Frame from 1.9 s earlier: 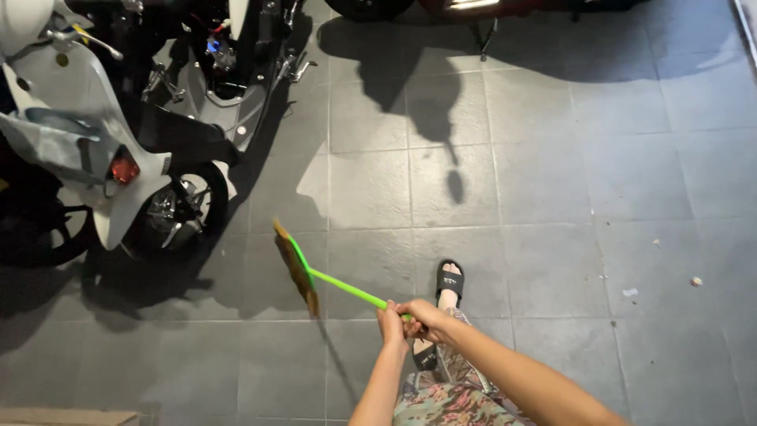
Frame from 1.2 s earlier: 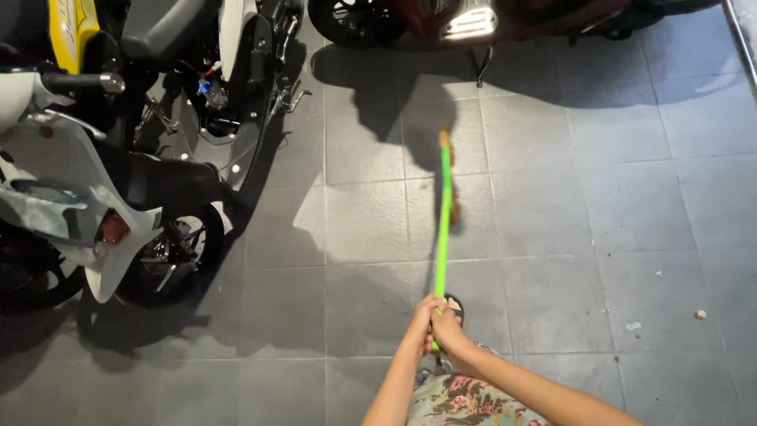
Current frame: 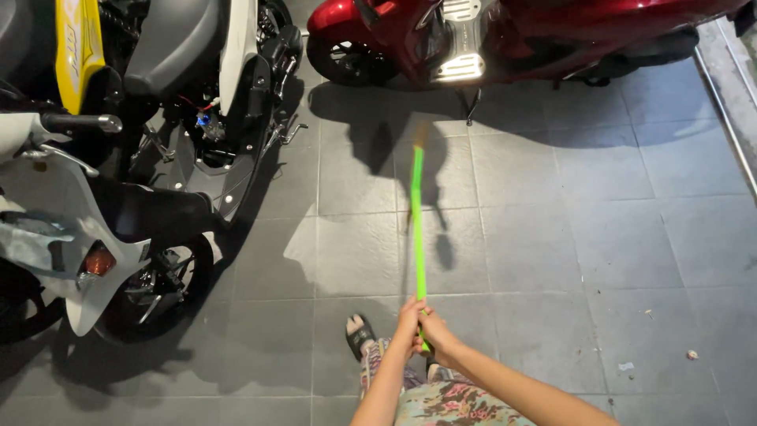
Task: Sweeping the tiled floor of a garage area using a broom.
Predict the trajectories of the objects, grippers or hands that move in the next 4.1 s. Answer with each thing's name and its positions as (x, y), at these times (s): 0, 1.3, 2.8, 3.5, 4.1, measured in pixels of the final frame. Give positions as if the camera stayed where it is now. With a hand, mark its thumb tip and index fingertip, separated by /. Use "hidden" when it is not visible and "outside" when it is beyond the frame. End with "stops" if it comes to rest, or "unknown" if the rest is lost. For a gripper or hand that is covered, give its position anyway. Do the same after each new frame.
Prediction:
broom with green handle and yellow-brown bristles: (418, 213) (355, 96) (339, 143) (389, 96) (409, 138)
left hand: (422, 300)/(427, 300) (346, 176)/(351, 176) (363, 199)/(363, 205) (370, 189)/(374, 181) (400, 200)/(402, 202)
right hand: (420, 310)/(418, 318) (337, 177)/(335, 179) (355, 204)/(351, 208) (359, 183)/(356, 187) (391, 203)/(384, 207)

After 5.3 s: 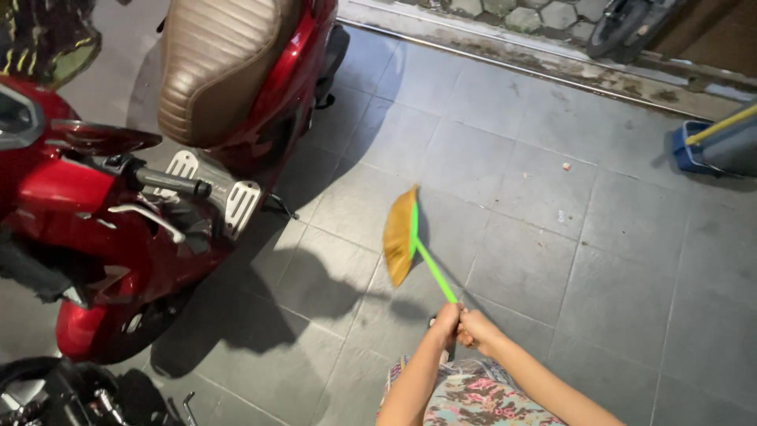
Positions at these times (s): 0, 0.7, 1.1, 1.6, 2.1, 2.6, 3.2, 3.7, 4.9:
broom with green handle and yellow-brown bristles: (419, 246) (282, 322) (310, 334) (337, 281) (340, 313) (355, 260) (363, 283) (384, 220) (328, 237)
left hand: (468, 300)/(469, 312) (383, 345)/(388, 347) (372, 371)/(376, 380) (365, 366)/(369, 365) (391, 359)/(394, 370) (384, 356)/(386, 353) (402, 338)/(406, 346) (424, 313)/(428, 310) (394, 281)/(395, 281)
right hand: (459, 310)/(460, 326) (383, 368)/(398, 372) (365, 384)/(373, 393) (362, 392)/(376, 372) (385, 373)/(385, 384) (377, 383)/(377, 371) (396, 350)/(398, 361) (427, 335)/(430, 328) (399, 294)/(404, 299)

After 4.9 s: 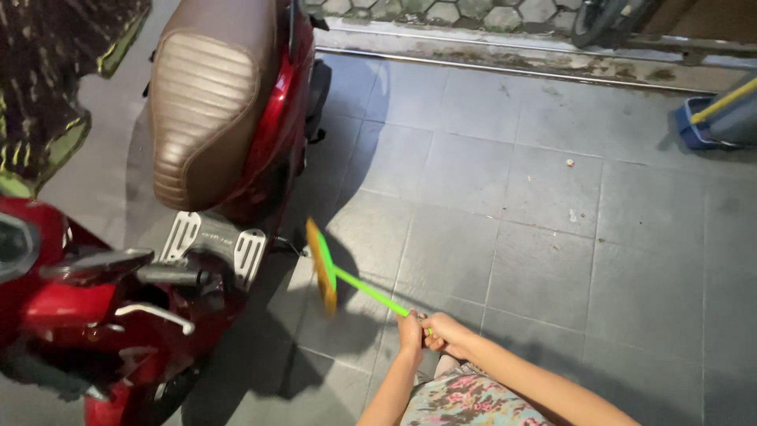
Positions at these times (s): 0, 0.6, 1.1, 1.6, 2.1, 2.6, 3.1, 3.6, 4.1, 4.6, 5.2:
broom with green handle and yellow-brown bristles: (339, 273) (467, 187) (328, 220) (432, 157) (311, 170) (344, 145) (415, 128) (451, 207) (529, 178) (583, 323) (534, 217)
left hand: (413, 309)/(414, 308) (460, 263)/(463, 268) (393, 261)/(387, 251) (409, 230)/(415, 232) (367, 221)/(365, 219) (360, 199)/(362, 205) (409, 222)/(412, 225) (456, 267)/(456, 281) (473, 285)/(478, 286) (482, 316)/(480, 322) (486, 279)/(491, 281)
right hand: (420, 323)/(426, 328) (452, 277)/(450, 285) (402, 276)/(404, 281) (398, 244)/(407, 241) (372, 231)/(373, 236) (351, 203)/(350, 206) (396, 231)/(403, 226) (441, 279)/(434, 284) (455, 304)/(459, 300) (462, 302)/(466, 305) (472, 285)/(466, 283)

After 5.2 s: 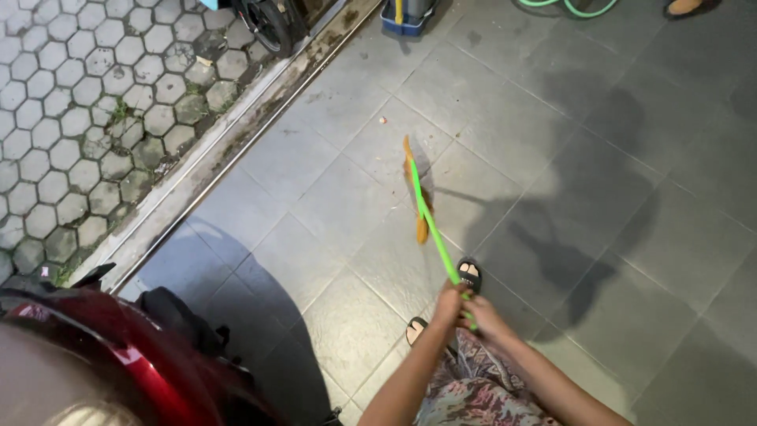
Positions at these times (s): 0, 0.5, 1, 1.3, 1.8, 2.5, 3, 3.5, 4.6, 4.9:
broom with green handle and yellow-brown bristles: (426, 213) (544, 171) (448, 174) (467, 141) (528, 128) (467, 104) (451, 183) (377, 143) (359, 130) (424, 175)
left hand: (462, 283)/(464, 278) (532, 248)/(541, 253) (483, 231)/(482, 238) (551, 220)/(550, 224) (519, 189)/(524, 193) (539, 204)/(532, 204) (460, 235)/(470, 242) (431, 216)/(437, 228) (398, 221)/(406, 231) (400, 242)/(404, 248)
right hand: (463, 299)/(458, 302) (514, 262)/(514, 259) (472, 241)/(474, 243) (552, 233)/(549, 232) (509, 201)/(503, 201) (532, 219)/(526, 217) (448, 238)/(445, 244) (426, 226)/(427, 234) (397, 236)/(392, 243) (398, 253)/(393, 260)

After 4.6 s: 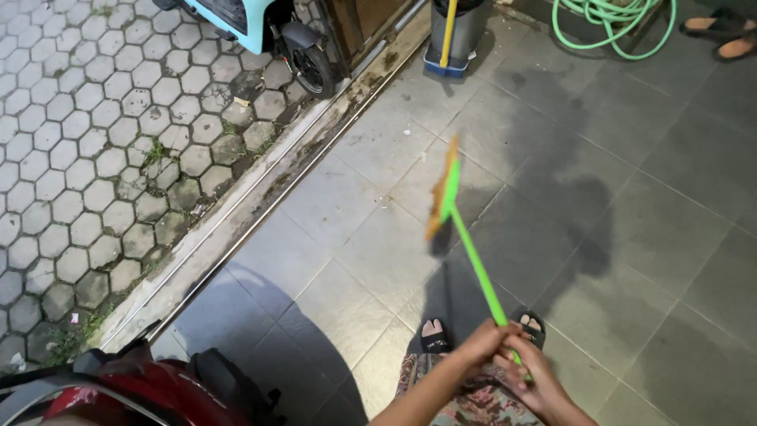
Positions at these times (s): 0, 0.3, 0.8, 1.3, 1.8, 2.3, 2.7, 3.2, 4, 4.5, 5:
broom with green handle and yellow-brown bristles: (455, 217) (525, 262) (422, 256) (557, 261) (434, 277) (426, 238) (480, 229) (360, 228) (478, 177) (380, 188) (523, 115)
left hand: (518, 326)/(524, 336) (511, 344)/(517, 351) (514, 327)/(522, 336) (545, 317)/(558, 323) (478, 302)/(488, 313) (496, 292)/(510, 305) (468, 285)/(469, 292) (400, 277)/(411, 282) (452, 239)/(462, 244) (454, 242)/(463, 246) (539, 210)/(546, 216)
right hand: (509, 338)/(506, 347) (496, 345)/(491, 354) (511, 337)/(519, 348) (521, 318)/(520, 330) (471, 321)/(477, 322) (492, 307)/(502, 315) (452, 289)/(450, 301) (394, 290)/(399, 299) (442, 250)/(438, 256) (459, 253)/(463, 258) (547, 213)/(548, 217)

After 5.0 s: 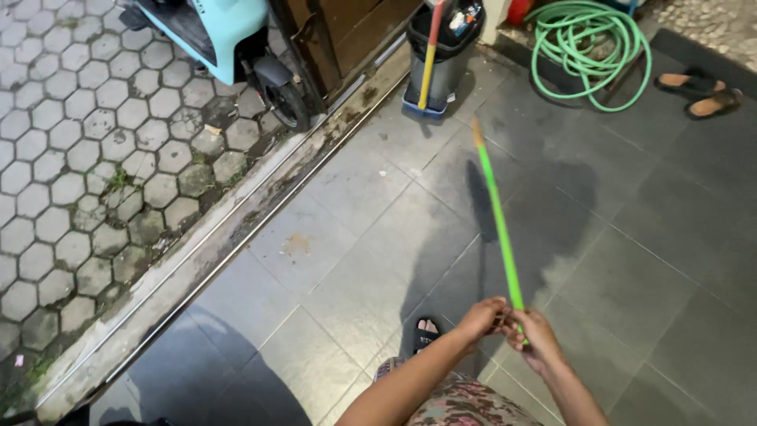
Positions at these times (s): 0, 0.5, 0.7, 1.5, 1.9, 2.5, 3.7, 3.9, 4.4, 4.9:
broom with green handle and yellow-brown bristles: (493, 195) (525, 215) (474, 190) (354, 232) (404, 253) (260, 309) (286, 328) (201, 294) (211, 244) (231, 272)
left hand: (505, 304)/(512, 309) (452, 292)/(458, 294) (414, 301)/(420, 298) (391, 307)/(402, 299) (352, 337)/(366, 333) (277, 361)/(298, 378) (273, 375)/(275, 386) (225, 341)/(223, 353) (248, 356)/(253, 345) (241, 328)/(244, 334)
right hand: (512, 310)/(513, 314) (499, 252)/(501, 255) (437, 249)/(437, 250) (462, 301)/(474, 309) (397, 347)/(399, 354) (286, 382)/(293, 386) (252, 383)/(248, 388) (196, 358)/(193, 366) (192, 382)/(190, 391) (213, 341)/(210, 345)

